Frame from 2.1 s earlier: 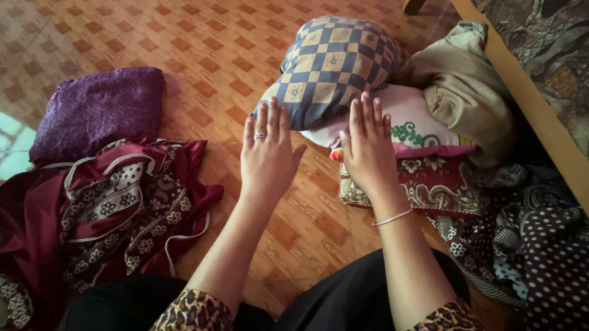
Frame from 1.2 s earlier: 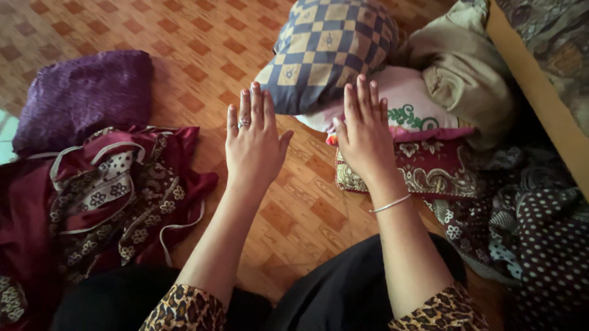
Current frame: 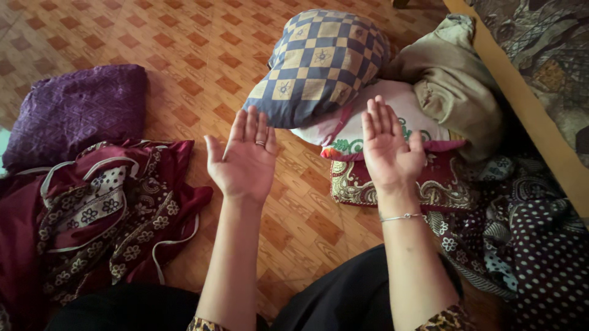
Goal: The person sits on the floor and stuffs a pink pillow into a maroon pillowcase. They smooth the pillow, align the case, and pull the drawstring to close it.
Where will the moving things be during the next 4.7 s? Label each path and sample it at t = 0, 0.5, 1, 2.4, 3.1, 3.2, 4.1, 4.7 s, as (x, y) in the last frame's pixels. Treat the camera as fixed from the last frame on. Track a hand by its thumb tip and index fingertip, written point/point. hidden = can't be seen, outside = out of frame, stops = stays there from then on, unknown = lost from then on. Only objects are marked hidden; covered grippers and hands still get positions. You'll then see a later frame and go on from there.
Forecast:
pale pink pillow with green embroidery: (405, 115) (405, 115) (405, 115) (400, 115) (400, 112) (405, 109) (397, 152) (388, 146)
left hand: (205, 135)/(245, 108) (212, 134)/(255, 108) (313, 139)/(296, 99) (360, 164)/(359, 129) (347, 150)/(343, 137) (350, 150)/(345, 142) (348, 195)/(333, 179) (335, 188)/(331, 191)
right hand: (419, 130)/(386, 100) (423, 134)/(392, 102) (417, 109)/(440, 83) (419, 128)/(414, 131) (414, 125)/(404, 134) (421, 118)/(409, 133) (437, 135)/(433, 131) (430, 139)/(427, 140)

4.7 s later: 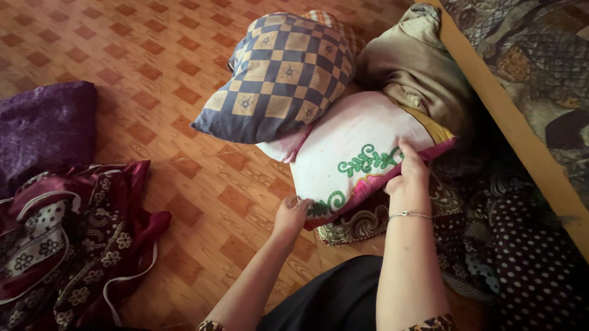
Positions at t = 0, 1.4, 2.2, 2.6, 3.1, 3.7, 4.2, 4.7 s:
pale pink pillow with green embroidery: (359, 152) (336, 194) (343, 210) (343, 211) (334, 209) (245, 226) (226, 231) (221, 227)
left hand: (308, 199)/(306, 201) (264, 205)/(269, 212) (280, 189)/(280, 190) (288, 206)/(291, 213) (283, 227)/(288, 231) (181, 222)/(185, 213) (143, 218)/(146, 204) (191, 233)/(180, 212)
right hand: (402, 141)/(401, 140) (433, 147)/(482, 148) (393, 158)/(428, 155) (391, 155)/(417, 164) (382, 146)/(397, 146) (290, 189)/(307, 184) (260, 224)/(279, 179) (257, 220)/(262, 178)

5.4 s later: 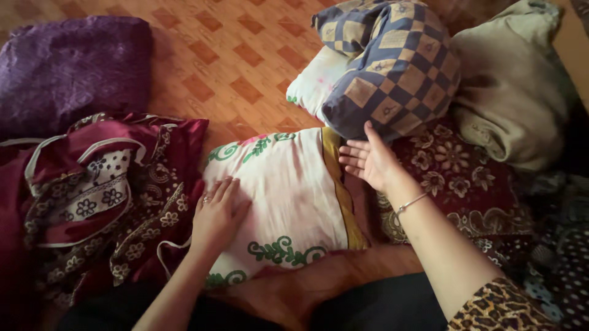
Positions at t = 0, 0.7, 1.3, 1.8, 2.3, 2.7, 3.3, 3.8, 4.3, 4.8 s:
pale pink pillow with green embroidery: (281, 202) (280, 204) (287, 210) (285, 206) (288, 206) (287, 204) (281, 203) (294, 206) (271, 182) (271, 182)
blue and beige checkered pillow: (391, 69) (436, 75) (425, 83) (413, 88) (413, 93) (408, 91) (403, 93) (423, 98) (421, 133) (404, 127)
left hand: (247, 203)/(234, 180) (246, 200)/(231, 181) (299, 196)/(292, 169) (293, 195)/(287, 170) (293, 195)/(286, 170) (295, 194)/(288, 170) (296, 193)/(288, 168) (308, 186)/(295, 170) (398, 152)/(365, 134) (392, 142)/(366, 120)
right hand: (371, 124)/(347, 143) (507, 121)/(505, 127) (467, 131)/(523, 110) (426, 157)/(443, 133) (404, 153)/(431, 130) (384, 144)/(434, 107) (406, 134)/(414, 135) (452, 147)/(453, 149) (495, 149)/(497, 148) (460, 134)/(476, 132)

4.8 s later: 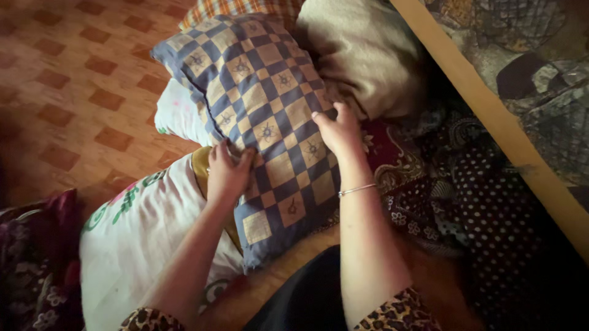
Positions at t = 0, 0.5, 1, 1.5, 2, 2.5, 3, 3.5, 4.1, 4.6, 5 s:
blue and beige checkered pillow: (262, 129) (255, 134) (254, 139) (259, 157) (264, 148) (264, 150) (266, 88) (260, 38) stops
left hand: (253, 150)/(224, 136) (248, 133)/(210, 131) (231, 142)/(228, 157) (210, 152)/(214, 167) (247, 127)/(236, 136) (261, 175)/(231, 145) (246, 127)/(235, 129) (231, 120)/(218, 74) (195, 207)/(175, 174) (153, 256)/(115, 224) (129, 284)/(88, 262)
right hand: (315, 115)/(337, 103) (323, 98)/(339, 107) (306, 98)/(298, 106) (344, 107)/(324, 95) (310, 146)/(316, 121) (309, 155)/(317, 153) (320, 103)/(321, 88) (278, 96)/(304, 79) (244, 154)/(263, 103) (217, 201)/(212, 150) (196, 260)/(188, 219)

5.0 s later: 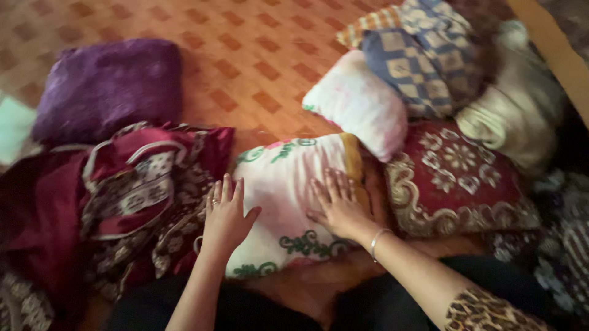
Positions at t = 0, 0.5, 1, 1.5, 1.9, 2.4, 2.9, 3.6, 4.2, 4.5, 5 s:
maroon patterned pillowcase: (41, 230) (41, 230) (41, 230) (41, 230) (41, 230) (41, 230) (41, 230) (41, 230) outside (41, 283) (75, 275)
maroon patterned pillowcase: (175, 230) (175, 230) (170, 240) (166, 237) (135, 218) (95, 245) (66, 274) stops
left hand: (259, 209)/(239, 177) (249, 204)/(221, 179) (221, 205)/(212, 195) (204, 185)/(202, 184) (145, 180)/(146, 178) (139, 179)/(159, 189) (105, 198)/(103, 192) (126, 196)/(116, 184) (118, 183)/(117, 172) (218, 179)/(207, 170) (101, 194)/(66, 186)
right hand: (310, 215)/(315, 179) (275, 239)/(269, 199) (269, 222)/(270, 186) (266, 222)/(270, 185) (273, 223)/(275, 185) (219, 201)/(234, 166) (219, 227)/(222, 220) (208, 248)/(199, 233) (239, 191)/(233, 178) (244, 187)/(237, 176) (275, 191)/(270, 190)

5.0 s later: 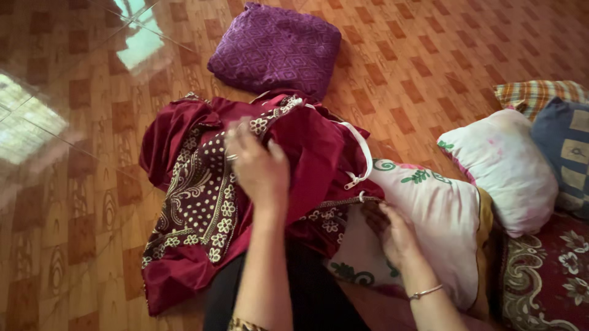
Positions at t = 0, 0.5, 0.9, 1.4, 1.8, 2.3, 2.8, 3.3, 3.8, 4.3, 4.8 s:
maroon patterned pillowcase: (230, 198) (228, 166) (73, 223) stops
maroon patterned pillowcase with white lining: (179, 133) (179, 133) (179, 133) (223, 148) (204, 172) (213, 156) (272, 197) (337, 203) (291, 137) (112, 217) (84, 212)
maroon patterned pillowcase: (327, 221) (327, 221) (327, 221) (327, 221) (307, 164) (164, 214) (204, 193) (204, 193) (204, 193) (198, 159) (173, 203)
maroon satin pillowcase: hidden hidden (340, 130) (340, 130) (340, 130) (340, 130) (340, 130) (340, 130) (340, 130) (340, 130) (266, 137)
left hand: (266, 141)/(247, 123) (106, 197)/(100, 182) (238, 133)/(197, 122) (165, 169)/(153, 154) (128, 194)/(112, 182) (204, 159)/(192, 155) (394, 210)/(382, 202) (343, 246)/(327, 185) (277, 154)/(275, 153) (164, 141)/(105, 177) (271, 163)/(243, 156)
right hand: (385, 206)/(377, 202) (390, 204)/(375, 200) (383, 204)/(371, 200) (374, 206)/(366, 199) (306, 209)/(336, 178) (283, 198)/(300, 184) (363, 214)/(355, 211) (408, 217)/(394, 209) (346, 178)/(333, 160) (235, 207)/(229, 204) (301, 167)/(315, 147)

